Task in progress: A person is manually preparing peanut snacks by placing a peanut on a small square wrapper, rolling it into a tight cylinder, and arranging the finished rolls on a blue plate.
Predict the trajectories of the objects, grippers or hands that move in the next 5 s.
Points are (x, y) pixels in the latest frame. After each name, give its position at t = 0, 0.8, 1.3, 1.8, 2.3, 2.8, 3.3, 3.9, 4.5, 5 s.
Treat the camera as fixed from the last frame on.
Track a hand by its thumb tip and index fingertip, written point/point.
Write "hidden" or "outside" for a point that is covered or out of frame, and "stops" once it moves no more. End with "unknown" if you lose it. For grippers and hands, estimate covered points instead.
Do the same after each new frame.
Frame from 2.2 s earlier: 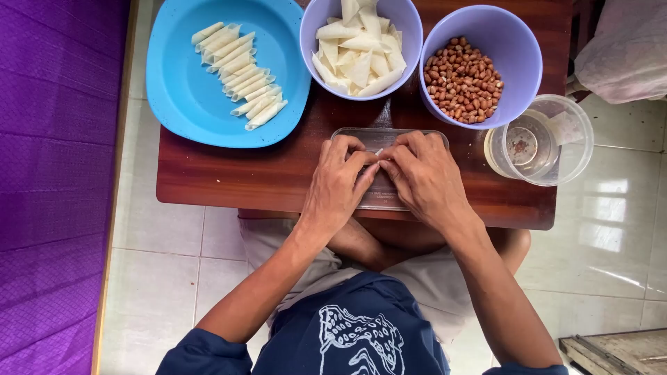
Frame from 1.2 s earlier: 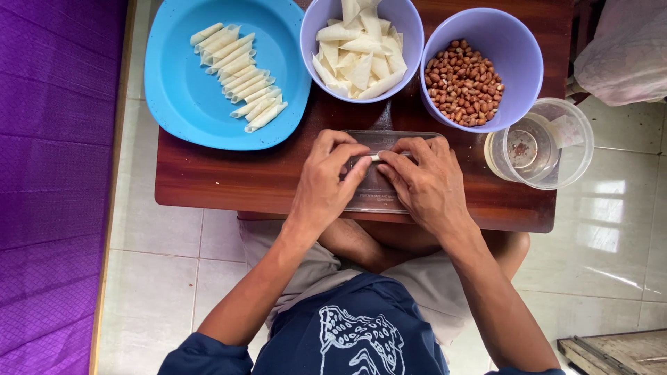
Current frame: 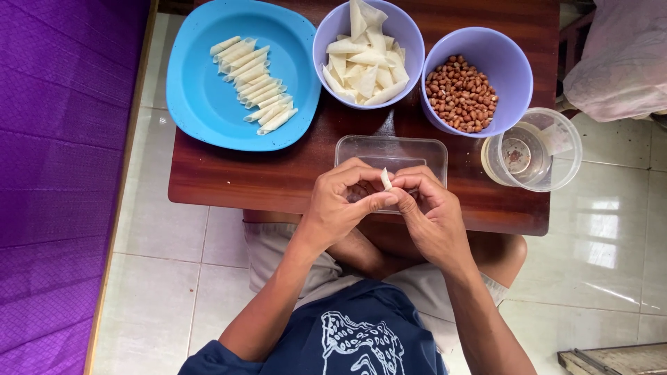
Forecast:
rolled white wrapper: (387, 180) (387, 186) (365, 192) (318, 174) (204, 24) (201, 26) (202, 27) (205, 25) (213, 48) (213, 48)
left hand: (394, 199)/(390, 180) (392, 203)/(390, 187) (371, 212)/(373, 189) (285, 171)/(289, 163) (178, 9)/(178, 1) (200, 33)/(196, 24) (201, 31)/(197, 22) (200, 32)/(197, 23) (192, 14)/(186, 8) (319, 137)/(321, 118)
right hand: (389, 191)/(386, 190) (386, 199)/(378, 205) (370, 203)/(365, 215) (327, 186)/(318, 186) (231, 17)/(227, 18) (205, 14)/(216, 15) (211, 18)/(214, 17) (218, 14)/(218, 14) (253, 12)/(232, 4) (381, 86)/(379, 69)

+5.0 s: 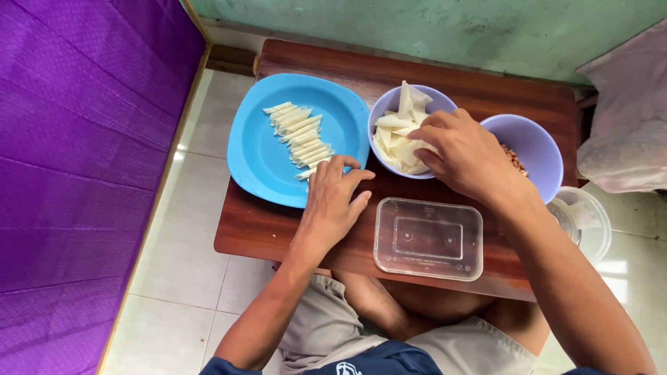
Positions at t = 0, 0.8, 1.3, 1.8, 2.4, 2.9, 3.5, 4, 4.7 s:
thin white triangular wrapper: hidden (414, 149) (442, 216) (440, 242) (449, 232) (446, 239) (448, 238) (451, 261) (445, 236)
left hand: (367, 195)/(370, 179) (384, 179)/(382, 160) (434, 227)/(437, 220) (438, 235)/(441, 227) (458, 250)/(441, 209) (447, 229)/(448, 219) (457, 243)/(459, 218) (454, 251)/(464, 226) (451, 223)/(462, 210)
right hand: (423, 156)/(421, 143) (431, 142)/(420, 142) (450, 209)/(445, 205) (454, 243)/(452, 241) (460, 242)/(458, 238) (463, 248)/(466, 222) (452, 252)/(465, 223) (456, 246)/(447, 240) (477, 230)/(497, 216)

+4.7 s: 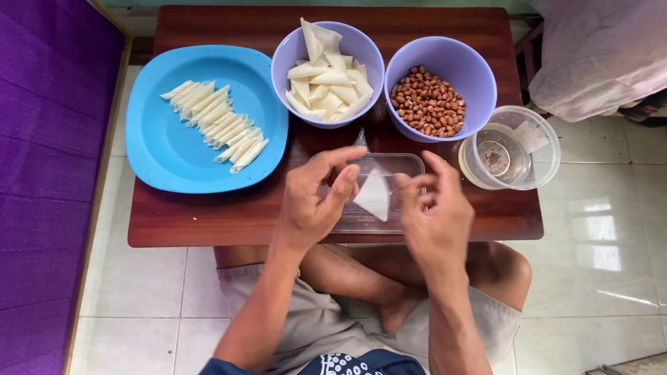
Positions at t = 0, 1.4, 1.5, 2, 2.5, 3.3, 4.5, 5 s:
left hand: (357, 172)/(368, 155) (386, 96)/(392, 111) (391, 96)/(394, 109) (388, 102)/(395, 111) (384, 96)/(405, 80) (383, 100)/(403, 85) (384, 102)/(403, 90) (383, 104)/(400, 90)
right hand: (399, 177)/(422, 157) (405, 120)/(398, 102) (420, 107)/(415, 97) (435, 112)/(430, 81) (439, 98)/(429, 87) (450, 82)/(435, 83) (445, 86)/(422, 78) (418, 119)/(406, 120)

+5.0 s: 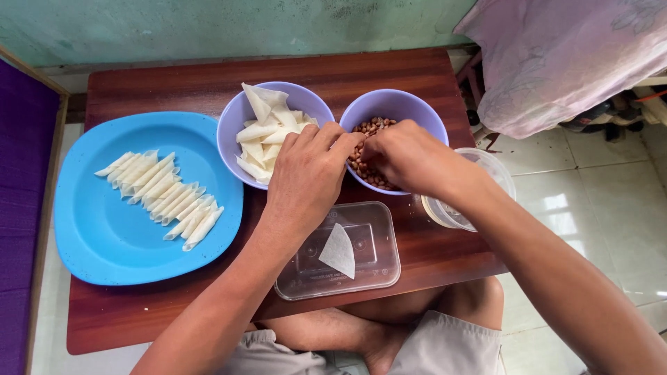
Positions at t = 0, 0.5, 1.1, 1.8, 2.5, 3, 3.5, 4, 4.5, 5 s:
thin white triangular wrapper: (339, 251) (339, 251) (339, 251) (339, 251) (315, 244) (317, 242) (313, 238) stops
left hand: (341, 155)/(356, 141) (341, 157)/(357, 141) (341, 157)/(357, 143) (353, 225)/(354, 218) (317, 267)/(319, 263) (319, 266)/(320, 262) (322, 261)/(321, 259) stops
right hand: (379, 163)/(367, 164) (411, 137)/(399, 133) (396, 140)/(394, 140) (366, 276)/(350, 265) (338, 271)/(326, 264) (334, 264)/(332, 258) (329, 253)/(326, 251) (332, 260)/(327, 254) (328, 258)/(328, 253) (328, 255)/(326, 253)

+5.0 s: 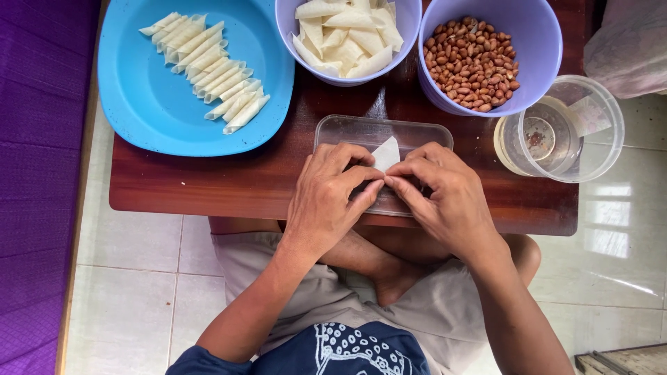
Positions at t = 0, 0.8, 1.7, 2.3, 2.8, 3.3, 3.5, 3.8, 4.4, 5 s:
thin white triangular wrapper: (387, 155) (386, 152) (391, 151) (395, 163) (404, 163) (409, 161) (408, 163) (408, 160) (397, 157) (420, 177)
left hand: (381, 182)/(379, 182) (380, 177)/(378, 175) (379, 168)/(377, 165) (379, 179)/(378, 171) (390, 177)/(385, 172) (396, 172)/(391, 167) (393, 171)/(388, 167) (394, 169)/(389, 167) (384, 146)/(392, 131) (413, 194)/(412, 190)
right hand: (391, 179)/(389, 176) (393, 172)/(391, 170) (392, 162)/(392, 161) (397, 169)/(400, 170) (400, 173)/(407, 175) (405, 173)/(408, 172) (404, 174)/(407, 172) (406, 171)/(407, 169) (410, 161)/(411, 159) (424, 177)/(408, 184)

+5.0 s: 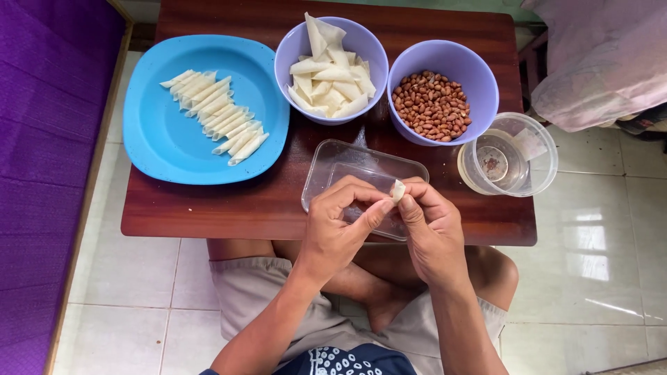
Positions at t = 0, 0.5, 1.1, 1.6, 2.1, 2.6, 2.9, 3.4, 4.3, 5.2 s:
thin white triangular wrapper: (397, 192) (377, 202) (348, 199) (305, 222) (182, 181) (142, 64) (153, 62) (158, 64) (141, 68) (141, 68)
left hand: (393, 204)/(392, 201) (373, 216)/(375, 202) (354, 212)/(344, 205) (303, 230)/(286, 220) (206, 190)/(163, 181) (130, 71)/(133, 65) (145, 69)/(148, 62) (145, 72)/(150, 65) (206, 46)/(206, 27) (268, 6)/(274, 2)
right hand: (401, 192)/(388, 200) (379, 200)/(378, 201) (359, 216)/(352, 202) (326, 230)/(311, 224) (215, 185)/(210, 178) (171, 54)/(169, 53) (175, 56)/(175, 57) (180, 59)/(180, 60) (327, 48)/(320, 31) (299, 82)/(310, 83)

